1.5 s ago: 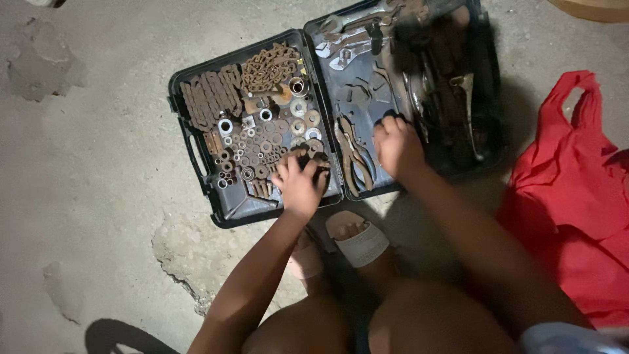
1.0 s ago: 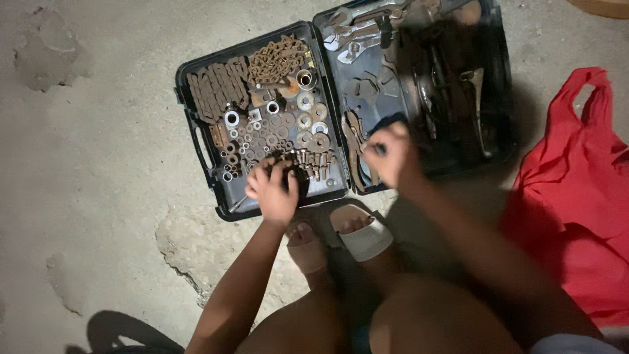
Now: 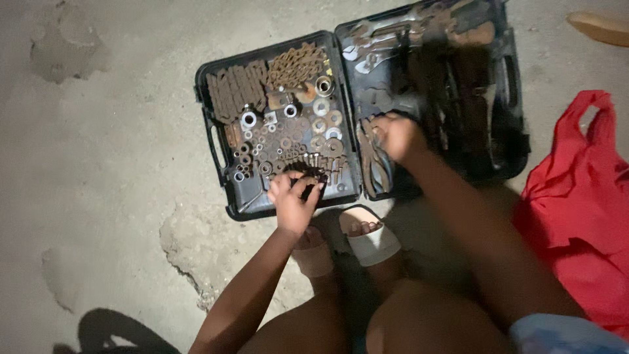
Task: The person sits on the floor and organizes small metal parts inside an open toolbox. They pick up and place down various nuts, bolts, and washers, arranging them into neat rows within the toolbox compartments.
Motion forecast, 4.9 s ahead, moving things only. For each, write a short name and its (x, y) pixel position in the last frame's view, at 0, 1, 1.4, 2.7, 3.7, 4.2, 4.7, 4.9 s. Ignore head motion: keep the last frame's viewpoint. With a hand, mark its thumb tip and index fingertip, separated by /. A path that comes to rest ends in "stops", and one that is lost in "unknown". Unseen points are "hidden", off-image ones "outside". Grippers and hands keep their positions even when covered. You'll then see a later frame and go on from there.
small rusty bolt: (322, 181) (321, 182) (325, 178) (313, 177) (302, 181) hidden hidden hidden
left hand: (320, 188)/(313, 182) (321, 187)/(314, 182) (323, 184)/(319, 179) (312, 180)/(306, 179) (301, 185)/(295, 183) (327, 185)/(321, 182) (337, 182)/(331, 176) (337, 185)/(331, 179)
right hand: (378, 129)/(373, 124) (343, 175)/(342, 167) (339, 170)/(337, 158) (380, 144)/(375, 140) (344, 177)/(341, 171) (362, 157)/(361, 148) (388, 139)/(387, 130) (381, 129)/(374, 116)

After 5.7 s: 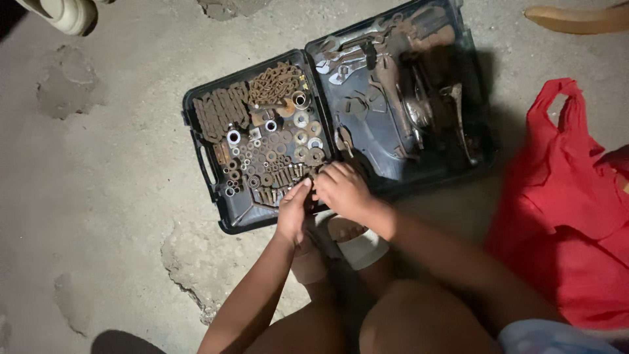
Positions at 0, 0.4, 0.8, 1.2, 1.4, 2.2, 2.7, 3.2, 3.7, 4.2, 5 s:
small rusty bolt: (312, 180) (306, 183) (282, 189) (289, 186) (288, 190) hidden hidden hidden hidden hidden hidden
left hand: (307, 186)/(314, 183) (301, 185)/(305, 182) (280, 191)/(281, 191) (290, 190)/(289, 191) (292, 194)/(286, 194) (303, 189)/(293, 183) (310, 186)/(304, 178) (310, 178)/(313, 177) (317, 177)/(313, 178) (299, 183)/(295, 178) (315, 200)/(314, 184)
right hand: (319, 184)/(321, 180) (316, 193)/(312, 183) (337, 177)/(333, 165) (337, 181)/(331, 168) (338, 178)/(333, 167) (391, 145)/(388, 135) (358, 154)/(361, 150) (336, 181)/(334, 169) (362, 167)/(360, 156) (395, 144)/(393, 135) (408, 151)/(406, 150)

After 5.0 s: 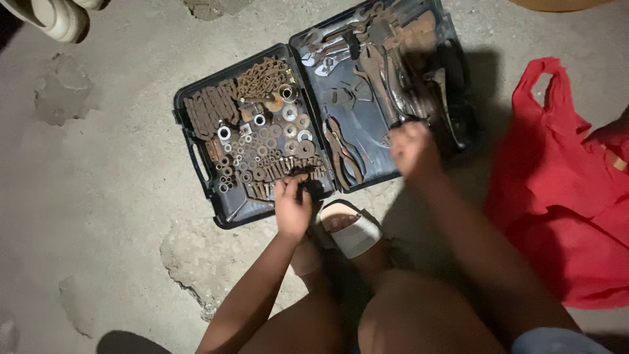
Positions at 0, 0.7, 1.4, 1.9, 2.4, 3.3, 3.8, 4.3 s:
left hand: (304, 193)/(303, 177) (308, 192)/(306, 178) (285, 192)/(280, 182) (283, 193)/(278, 182) (310, 186)/(307, 168) (315, 187)/(309, 167) (297, 212)/(296, 185) (301, 214)/(300, 194)
right hand: (395, 141)/(392, 140) (393, 149)/(385, 134) (322, 173)/(315, 160) (326, 185)/(323, 170) (329, 177)/(326, 160) (330, 185)/(327, 168) (341, 201)/(337, 186) (327, 196)/(324, 184)

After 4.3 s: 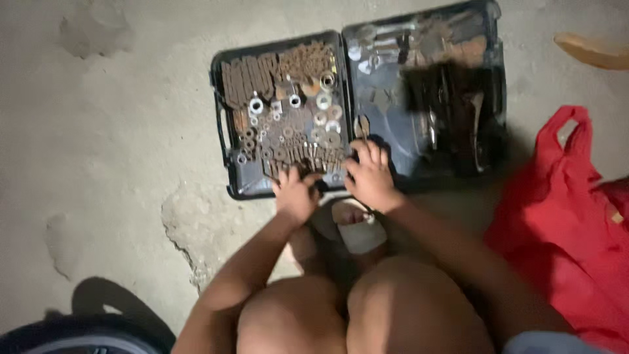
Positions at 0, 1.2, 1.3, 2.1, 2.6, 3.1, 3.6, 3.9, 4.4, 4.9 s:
left hand: (317, 195)/(319, 176) (324, 191)/(327, 171) (324, 192)/(327, 171) (327, 193)/(325, 171) (328, 192)/(326, 173) (326, 189)/(322, 172) (326, 190)/(320, 174) (324, 189)/(320, 171) (322, 176)/(322, 172) (294, 186)/(288, 187)
right hand: (348, 181)/(347, 169) (351, 157)/(369, 151) (353, 157)/(370, 151) (356, 155)/(365, 153) (414, 149)/(415, 146) (391, 164)/(389, 153) (388, 168)/(387, 154) (388, 162)/(392, 154) (340, 169)/(343, 167) (341, 171)/(344, 166)

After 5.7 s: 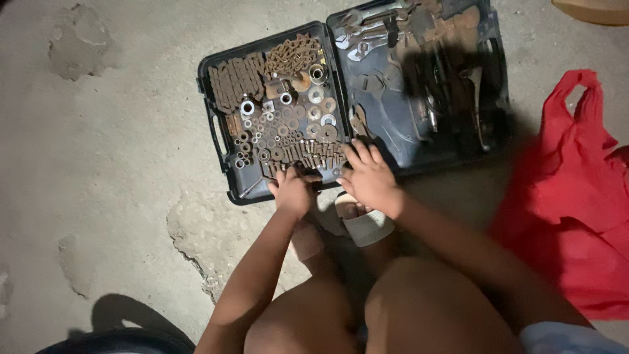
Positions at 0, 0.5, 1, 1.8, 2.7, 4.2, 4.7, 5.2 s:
left hand: (313, 191)/(318, 177) (314, 191)/(319, 178) (317, 195)/(316, 179) (301, 184)/(303, 172) (298, 187)/(294, 174) (312, 192)/(319, 177) stops
right hand: (340, 181)/(345, 171) (334, 186)/(345, 177) (333, 190)/(332, 176) (406, 139)/(412, 133) (327, 181)/(323, 173) (351, 183)/(348, 172) stops

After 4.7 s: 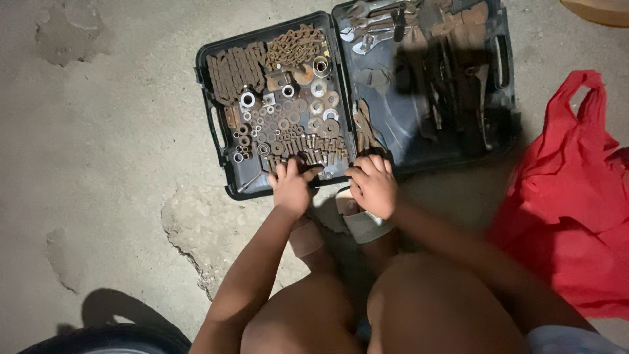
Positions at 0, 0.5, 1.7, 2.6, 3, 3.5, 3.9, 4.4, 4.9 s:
left hand: (308, 187)/(319, 171) (309, 187)/(319, 174) (309, 187)/(317, 173) (315, 186)/(319, 173) (318, 187)/(322, 175) (311, 187)/(314, 177) (312, 192)/(315, 181) (320, 192)/(321, 181) (315, 191)/(313, 182)
right hand: (352, 184)/(348, 172) (351, 183)/(345, 172) (345, 184)/(339, 175) stops

